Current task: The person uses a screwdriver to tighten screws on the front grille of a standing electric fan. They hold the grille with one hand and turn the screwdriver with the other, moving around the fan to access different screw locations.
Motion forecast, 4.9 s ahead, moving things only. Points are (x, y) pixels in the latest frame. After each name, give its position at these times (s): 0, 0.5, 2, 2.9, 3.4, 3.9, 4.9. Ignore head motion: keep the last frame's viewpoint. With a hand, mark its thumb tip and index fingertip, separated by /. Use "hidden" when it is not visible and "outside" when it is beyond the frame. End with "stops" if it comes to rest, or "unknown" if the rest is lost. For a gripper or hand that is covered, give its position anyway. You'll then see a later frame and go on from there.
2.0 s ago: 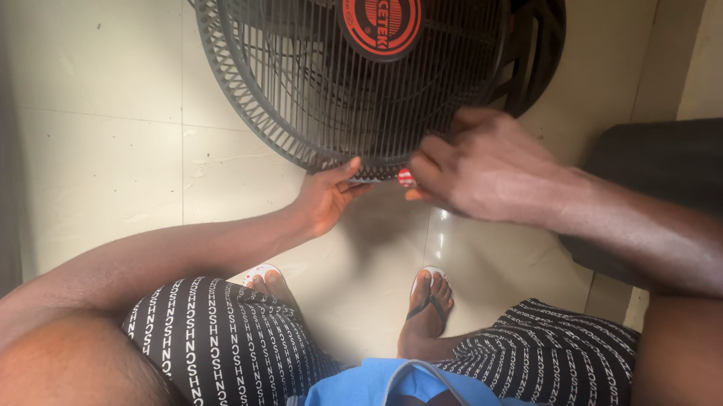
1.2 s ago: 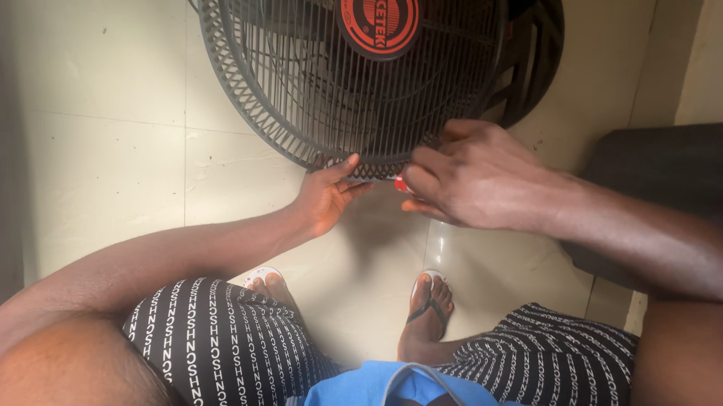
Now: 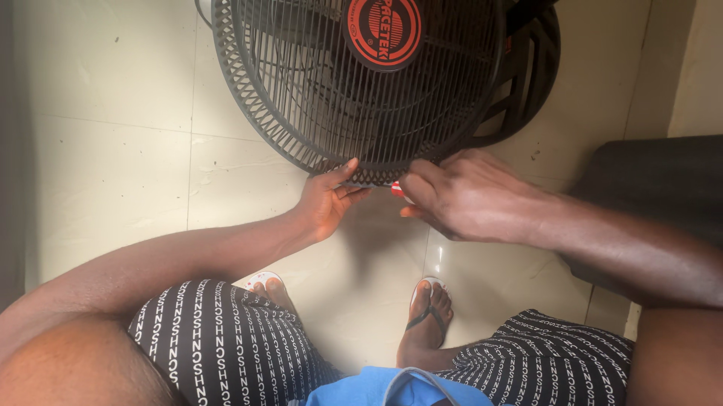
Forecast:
flag-patterned screwdriver: (399, 189) (401, 187) (416, 198) (422, 195) (461, 222) (482, 205) (500, 188)
left hand: (353, 160)/(361, 164) (351, 158)/(359, 164) (312, 143)/(287, 122) (324, 136)/(326, 131) (340, 148)/(350, 150) (356, 160)/(360, 181) (279, 94)/(286, 99)
right hand: (411, 214)/(422, 190) (418, 214)/(423, 187) (425, 197)/(423, 198) (427, 200)/(427, 196) (463, 227)/(454, 225) (458, 226)/(451, 222) (474, 203)/(470, 199)

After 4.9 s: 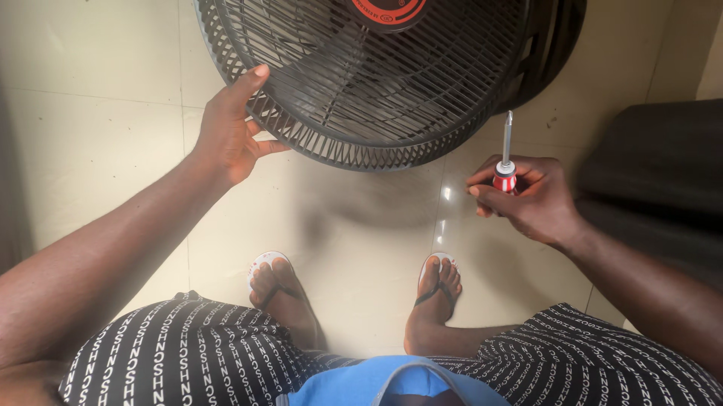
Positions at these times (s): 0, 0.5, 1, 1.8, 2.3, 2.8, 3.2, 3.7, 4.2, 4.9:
flag-patterned screwdriver: (505, 175) (484, 183) (448, 205) (516, 181) (539, 233) (509, 161) (473, 166) (460, 167) (408, 189) (406, 193)
black round fan grille: (367, 59) (361, 61) (360, 63) (369, 59) (388, 52) (365, 57) (360, 60) (356, 61) (358, 64) (359, 67)
left hand: (261, 72)/(272, 77) (260, 84)/(273, 86) (261, 89)/(271, 89) (332, 144)/(340, 148) (330, 140)/(321, 151) (306, 119)/(289, 107) (255, 81)/(260, 88) (277, 119)/(254, 102) (334, 143)/(345, 145) (336, 144)/(347, 151)
right hand: (476, 192)/(472, 187) (460, 196)/(457, 191) (434, 216)/(436, 211) (488, 188)/(489, 183) (535, 258)/(534, 263) (479, 172)/(479, 170) (460, 181)/(461, 178) (443, 181)/(443, 177) (409, 180)/(402, 170) (403, 178)/(400, 170)

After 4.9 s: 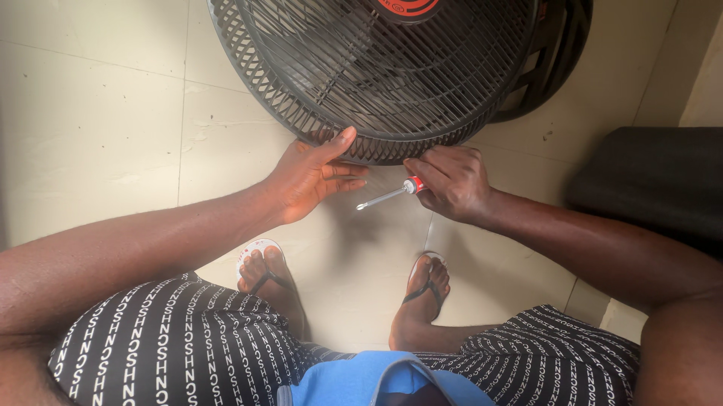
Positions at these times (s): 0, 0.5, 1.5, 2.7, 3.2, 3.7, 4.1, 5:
flag-patterned screwdriver: (412, 185) (410, 182) (432, 186) (459, 130) (451, 134) (449, 137) (447, 148) (448, 154)
black round fan grille: (378, 55) (375, 56) (375, 54) (365, 54) stops
left hand: (348, 129)/(357, 139) (348, 131)/(356, 138) (359, 159)/(352, 142) (394, 169)/(393, 171) stops
right hand: (410, 170)/(409, 162) (408, 175)/(406, 163) (445, 201)/(430, 178) (470, 140)/(496, 70) (465, 142)/(483, 75) (464, 148)/(478, 82) (464, 167)/(468, 104) (474, 170)/(464, 116)

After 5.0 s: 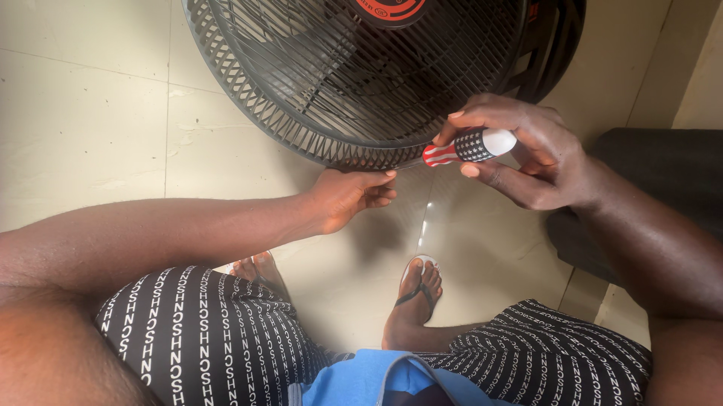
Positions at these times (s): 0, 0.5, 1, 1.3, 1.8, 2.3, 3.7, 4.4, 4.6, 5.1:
flag-patterned screwdriver: (439, 155) (441, 157) (441, 158) (441, 157) (436, 155) (424, 161) (428, 163) (420, 164) (417, 167) (411, 171)
right hand: (465, 171)/(455, 117) (469, 175)/(458, 127) (468, 175)/(457, 129) (470, 175)/(458, 129) (461, 170)/(452, 126) (453, 179)/(429, 155) (455, 189)/(452, 152) (442, 188)/(455, 146) (436, 190)/(450, 151) (448, 197)/(420, 160)

